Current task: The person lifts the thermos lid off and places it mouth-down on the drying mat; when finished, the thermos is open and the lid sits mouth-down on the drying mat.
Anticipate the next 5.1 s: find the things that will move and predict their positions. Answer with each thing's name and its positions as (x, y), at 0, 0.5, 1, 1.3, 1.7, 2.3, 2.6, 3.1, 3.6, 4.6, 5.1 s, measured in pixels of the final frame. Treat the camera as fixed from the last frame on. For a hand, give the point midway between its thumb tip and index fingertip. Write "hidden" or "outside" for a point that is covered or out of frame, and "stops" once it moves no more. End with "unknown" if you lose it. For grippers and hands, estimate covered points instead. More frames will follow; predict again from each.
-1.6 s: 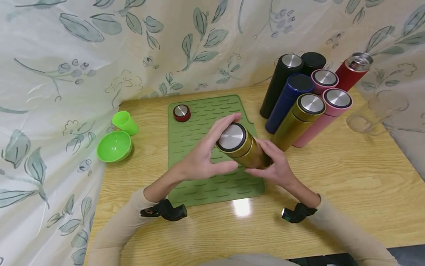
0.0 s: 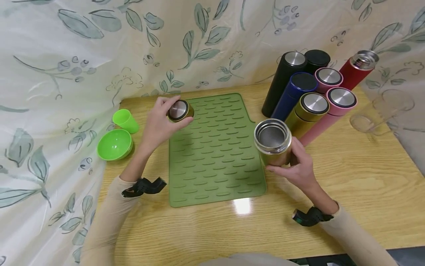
gold thermos body: (275, 147) (333, 138) (376, 123) (395, 116) (370, 111) (359, 106) stops
gold thermos lid: (181, 112) (181, 121) (182, 124) stops
left hand: (188, 108) (187, 120) (187, 122) (188, 123) (188, 124) (188, 125) (189, 126) (189, 126) (188, 125) (179, 124) (178, 122)
right hand: (275, 152) (325, 147) unknown

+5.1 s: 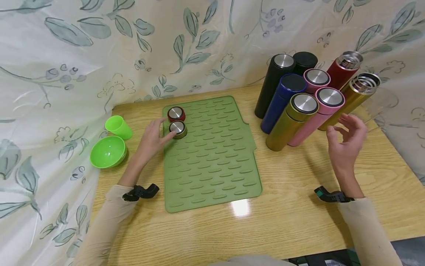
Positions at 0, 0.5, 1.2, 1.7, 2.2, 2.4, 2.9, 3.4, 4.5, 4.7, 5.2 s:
pink thermos body: (313, 122) (313, 122) (313, 122) (316, 125) (333, 136) (325, 143) (307, 152) (290, 157) (268, 179) (266, 176) (257, 156)
pink thermos lid: (329, 100) (329, 100) (330, 100) (335, 103) (362, 118) (349, 127) (303, 141) (274, 152) (247, 176) (245, 174) (230, 148)
left hand: (172, 126) (172, 126) (172, 127) (174, 126) (178, 124) (183, 126) (202, 137) (242, 156) (259, 184) (256, 179) (240, 147)
right hand: (342, 120) (328, 116) (315, 118) (318, 123) (335, 138) (329, 145) (309, 152) (288, 160) (264, 176) (262, 173) (254, 159)

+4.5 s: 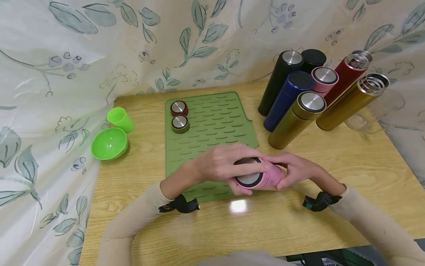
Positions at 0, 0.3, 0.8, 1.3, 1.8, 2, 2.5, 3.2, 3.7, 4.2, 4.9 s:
pink thermos body: (271, 177) (269, 174) (261, 153) (268, 183) (258, 155) (260, 167) (253, 170) (251, 159) (265, 180) (257, 158) (250, 160)
pink thermos lid: (251, 173) (248, 171) (235, 144) (243, 163) (232, 139) (239, 142) (233, 150) (224, 144) (228, 162) (222, 148) (217, 154)
left hand: (263, 181) (260, 176) (245, 143) (247, 163) (238, 138) (236, 142) (231, 150) (235, 139) (241, 159) (228, 148) (230, 154)
right hand: (267, 174) (265, 171) (258, 156) (262, 175) (255, 157) (259, 163) (251, 166) (247, 158) (256, 171) (251, 159) (247, 162)

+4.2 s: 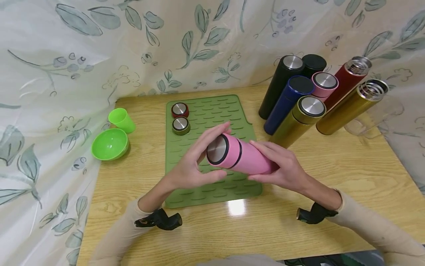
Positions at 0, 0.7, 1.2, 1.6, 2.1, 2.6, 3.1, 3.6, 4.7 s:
pink thermos body: (257, 161) (251, 163) (257, 161) (256, 157) (256, 157) (259, 152) (264, 154) (283, 151) (361, 132)
pink thermos lid: (223, 151) (218, 157) (227, 151) (222, 149) (224, 151) (203, 135) (198, 137) (181, 139) (180, 140)
left hand: (229, 150) (231, 157) (230, 152) (228, 149) (229, 152) (208, 133) (204, 136) (186, 137) (185, 139)
right hand: (251, 162) (247, 165) (254, 162) (254, 158) (255, 159) (263, 157) (268, 158) (287, 154) (367, 129)

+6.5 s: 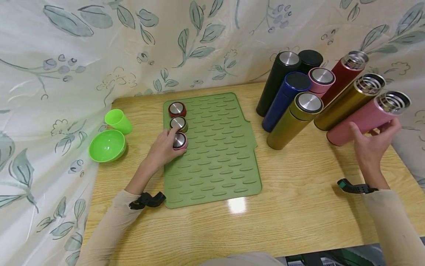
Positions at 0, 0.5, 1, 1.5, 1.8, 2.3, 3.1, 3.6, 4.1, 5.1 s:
gold thermos body: (288, 126) (288, 126) (288, 126) (288, 126) (288, 126) (287, 126) (290, 132) (268, 147) (255, 152) (247, 137)
gold thermos lid: (307, 106) (307, 106) (307, 106) (307, 106) (307, 106) (308, 105) (304, 112) (251, 144) (230, 153) (214, 133)
left hand: (184, 139) (184, 139) (182, 133) (192, 136) (194, 134) unknown
right hand: (372, 117) (384, 123) (376, 129) (318, 126) (307, 123) (296, 124) (293, 127) (268, 149) (252, 154) (242, 136)

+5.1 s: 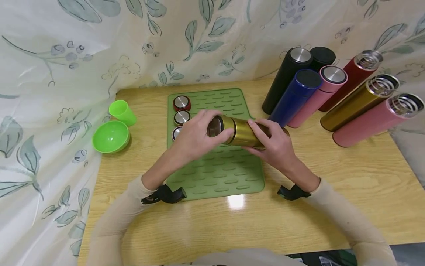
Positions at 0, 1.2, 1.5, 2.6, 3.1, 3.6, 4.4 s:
gold thermos body: (256, 134) (258, 141) (269, 162) (262, 144) (260, 147) (261, 138) (258, 135)
gold thermos lid: (221, 129) (231, 131) (241, 151) (234, 136) (231, 143) (228, 136) (222, 132)
left hand: (230, 122) (233, 133) (240, 151) (231, 137) (235, 146) (233, 137) (226, 134)
right hand: (249, 134) (252, 142) (261, 159) (255, 145) (253, 149) (256, 139) (260, 138)

